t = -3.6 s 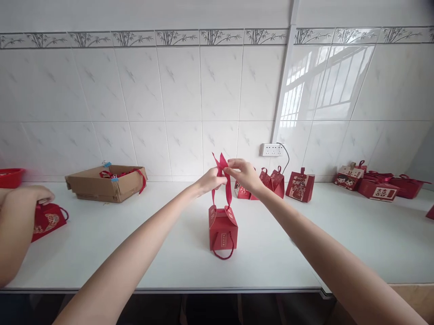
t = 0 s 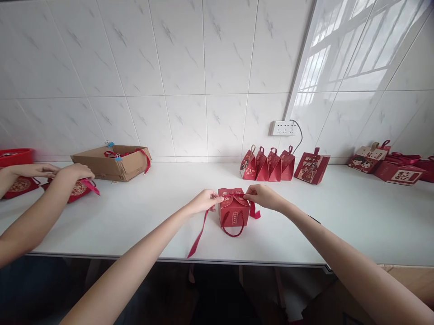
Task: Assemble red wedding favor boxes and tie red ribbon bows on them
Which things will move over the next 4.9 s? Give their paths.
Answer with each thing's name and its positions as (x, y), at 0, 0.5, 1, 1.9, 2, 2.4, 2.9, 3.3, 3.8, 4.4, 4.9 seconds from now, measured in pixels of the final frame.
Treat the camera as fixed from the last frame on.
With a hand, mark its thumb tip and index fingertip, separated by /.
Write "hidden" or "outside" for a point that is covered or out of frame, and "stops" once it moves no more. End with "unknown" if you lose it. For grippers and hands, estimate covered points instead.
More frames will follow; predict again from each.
left hand: (228, 199)/(219, 202) (223, 200)/(211, 204) (223, 200)/(213, 202) (223, 201)/(223, 198) (222, 199)/(221, 200) (230, 197)/(222, 199) (228, 195)/(221, 199) (230, 193)/(231, 196) (229, 194)/(229, 198) (234, 192)/(237, 198) (231, 194)/(236, 191)
right hand: (244, 196)/(248, 201) (246, 197)/(251, 201) (231, 189)/(232, 195) (232, 196)/(230, 196) (232, 196)/(230, 197) (232, 196)/(231, 198) (231, 196)/(229, 198) (234, 196)/(230, 199) (232, 192)/(232, 194) (239, 191)/(235, 192) (239, 196)/(235, 198)

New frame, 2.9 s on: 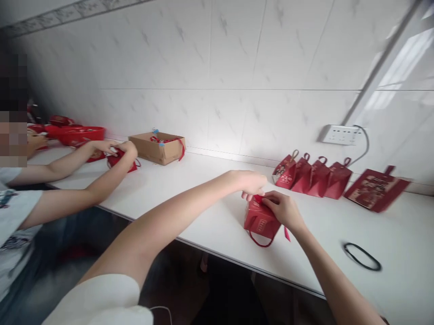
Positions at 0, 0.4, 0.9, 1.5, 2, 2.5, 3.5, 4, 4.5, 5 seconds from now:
left hand: (263, 196)/(254, 199) (265, 194)/(266, 198) (261, 196)/(261, 200) (268, 195)/(270, 202) (264, 196)/(269, 194) (259, 193)/(264, 201) (261, 193)/(259, 200) stops
right hand: (264, 199)/(260, 199) (267, 199)/(261, 201) (266, 194)/(264, 197) (274, 195)/(269, 195) (273, 201)/(269, 201) (276, 198)/(271, 202) (279, 198)/(272, 207) (281, 200)/(271, 204) (283, 205)/(277, 208) (272, 204)/(268, 198)

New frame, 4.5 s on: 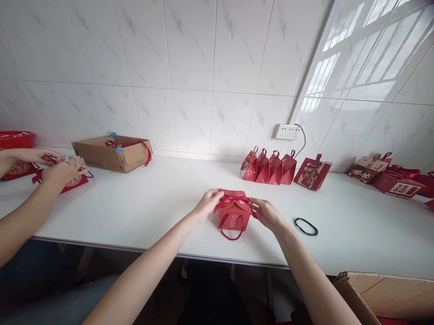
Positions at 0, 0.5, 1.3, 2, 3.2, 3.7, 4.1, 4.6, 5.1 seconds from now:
red favor box with ribbon and cord handles: (234, 210) (234, 213) (228, 191) (228, 194) (226, 195) (226, 193) (226, 195) stops
left hand: (224, 191)/(227, 197) (231, 196)/(226, 196) (222, 182)/(221, 187) (222, 179)/(220, 185) (228, 184)/(228, 185) (228, 182)/(227, 187) (229, 184)/(227, 188) (233, 188)/(229, 188) (233, 190)/(229, 189)
right hand: (246, 198)/(242, 201) (237, 199)/(234, 193) (230, 184)/(227, 185) (231, 184)/(228, 186) (240, 186)/(242, 190) (232, 200)/(236, 204) (240, 185)/(243, 193) (234, 184)/(240, 188) (238, 183)/(241, 185)

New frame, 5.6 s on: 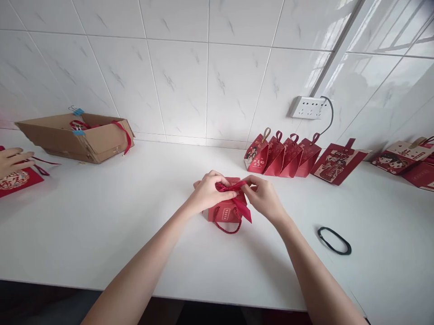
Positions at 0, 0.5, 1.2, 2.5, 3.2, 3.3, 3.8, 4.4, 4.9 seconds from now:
red favor box with ribbon and cord handles: (224, 201) (225, 201) (226, 202) (226, 201) (226, 197) (227, 196) (226, 193) (227, 194) (226, 186)
left hand: (238, 193)/(231, 190) (238, 193)/(234, 190) (237, 193)/(233, 189) (218, 183)/(215, 184) (211, 183)/(207, 182) (212, 183)/(206, 182) (211, 184)/(202, 182) (229, 180)/(217, 174) (227, 185)/(217, 171)
right hand: (244, 185)/(241, 189) (238, 187)/(244, 187) (250, 188)/(253, 190) (242, 180)/(251, 197) (244, 178)/(249, 194) (243, 179)/(250, 195) (244, 180)/(248, 195) (235, 204)/(239, 169) (233, 205)/(241, 163)

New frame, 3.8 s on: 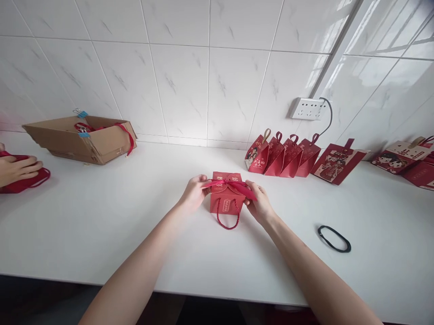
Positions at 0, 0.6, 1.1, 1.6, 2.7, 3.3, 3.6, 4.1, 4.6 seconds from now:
red favor box with ribbon and cord handles: (227, 193) (228, 194) (227, 186) (224, 188) stops
left hand: (213, 184)/(204, 182) (230, 181)/(218, 175) (228, 185)/(218, 172) (228, 191)/(212, 173) (224, 184)/(210, 170) (226, 185)/(213, 173) stops
right hand: (245, 180)/(249, 195) (236, 204)/(239, 170) (235, 205)/(242, 164) (235, 204)/(238, 168) (235, 194)/(237, 191) (243, 179)/(236, 187) (239, 180)/(237, 191) (236, 203)/(247, 213) (239, 207)/(246, 215)

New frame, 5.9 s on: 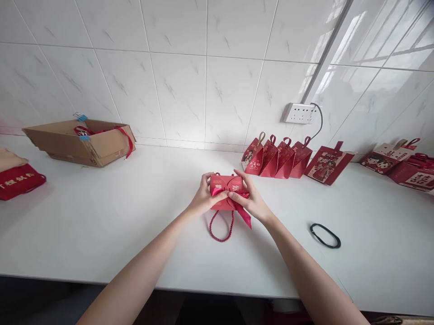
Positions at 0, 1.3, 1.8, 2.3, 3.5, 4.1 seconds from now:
red favor box with ribbon and cord handles: (227, 192) (238, 185) (235, 189) (233, 189) (231, 196) (231, 197)
left hand: (232, 192)/(217, 176) (225, 198)/(213, 201) (231, 194)/(219, 187) (223, 187)/(220, 192) (225, 176)/(225, 179) (222, 179)/(220, 176)

